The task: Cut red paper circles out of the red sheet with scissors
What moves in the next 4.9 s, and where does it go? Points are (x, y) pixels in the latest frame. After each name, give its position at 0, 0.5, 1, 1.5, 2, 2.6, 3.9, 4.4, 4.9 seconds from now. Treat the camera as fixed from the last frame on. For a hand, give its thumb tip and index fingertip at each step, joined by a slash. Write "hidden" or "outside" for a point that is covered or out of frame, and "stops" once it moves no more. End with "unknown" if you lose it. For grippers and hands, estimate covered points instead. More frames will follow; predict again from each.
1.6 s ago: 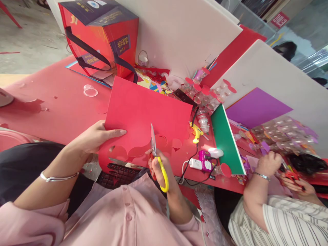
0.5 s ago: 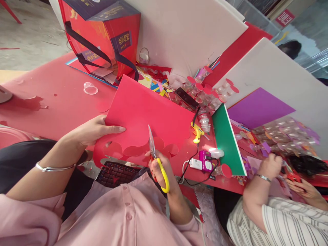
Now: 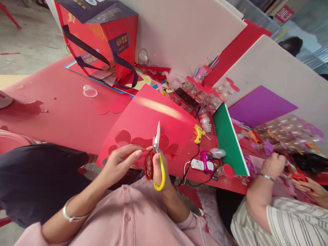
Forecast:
scissors with yellow and red handles: (156, 155) (153, 158) (152, 156) (152, 155) (153, 155) (153, 155) (154, 156) (155, 167) (179, 208)
red paper sheet: (149, 126) (144, 123) (146, 123) (147, 125) (147, 125) (147, 126) (148, 125) (150, 119) (159, 139)
left hand: (143, 153)/(144, 156) (148, 129)/(139, 143) (148, 129)/(144, 136) (148, 131)/(142, 139) (148, 131)/(142, 140) (148, 131)/(142, 138) (149, 131)/(142, 139) (150, 128)/(143, 136) (159, 151)/(149, 146)
right hand: (156, 152)/(146, 151) (153, 158)/(142, 151) (152, 158)/(141, 152) (152, 157)/(142, 150) (152, 156)/(142, 151) (152, 156)/(142, 152) (152, 157)/(142, 154) (153, 171)/(143, 160) (176, 226)/(161, 195)

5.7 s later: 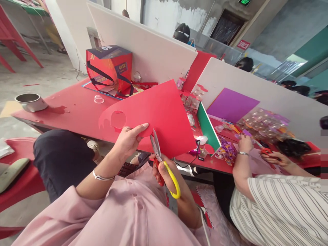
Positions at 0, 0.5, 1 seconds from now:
red paper sheet: (154, 118) (158, 123) (157, 125)
left hand: (149, 123)/(145, 126) (156, 130)/(150, 136) (157, 131)/(151, 139)

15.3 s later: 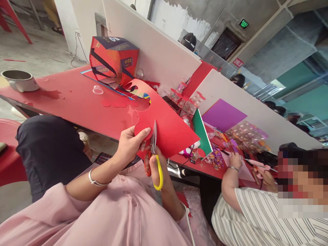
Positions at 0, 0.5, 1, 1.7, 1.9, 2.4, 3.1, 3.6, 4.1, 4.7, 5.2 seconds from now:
scissors with yellow and red handles: (154, 154) hidden hidden (149, 126) stops
red paper sheet: (159, 122) (157, 123) (157, 115) (153, 110) stops
left hand: (153, 129)/(142, 139) (149, 128)/(143, 138) (148, 118)/(142, 127) (148, 106)/(141, 113) (147, 107)/(140, 112) (146, 108)/(138, 112) stops

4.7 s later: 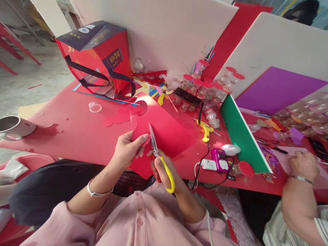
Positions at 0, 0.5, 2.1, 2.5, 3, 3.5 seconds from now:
red paper sheet: (159, 132) (159, 132) (159, 137) stops
left hand: (151, 135)/(141, 145) (152, 136)/(141, 144) (154, 135)/(144, 143) (155, 137)/(143, 143) (156, 139)/(143, 144) (159, 138)/(147, 138)
right hand: (156, 156)/(146, 157) (156, 157)/(147, 157) (158, 161)/(148, 160) stops

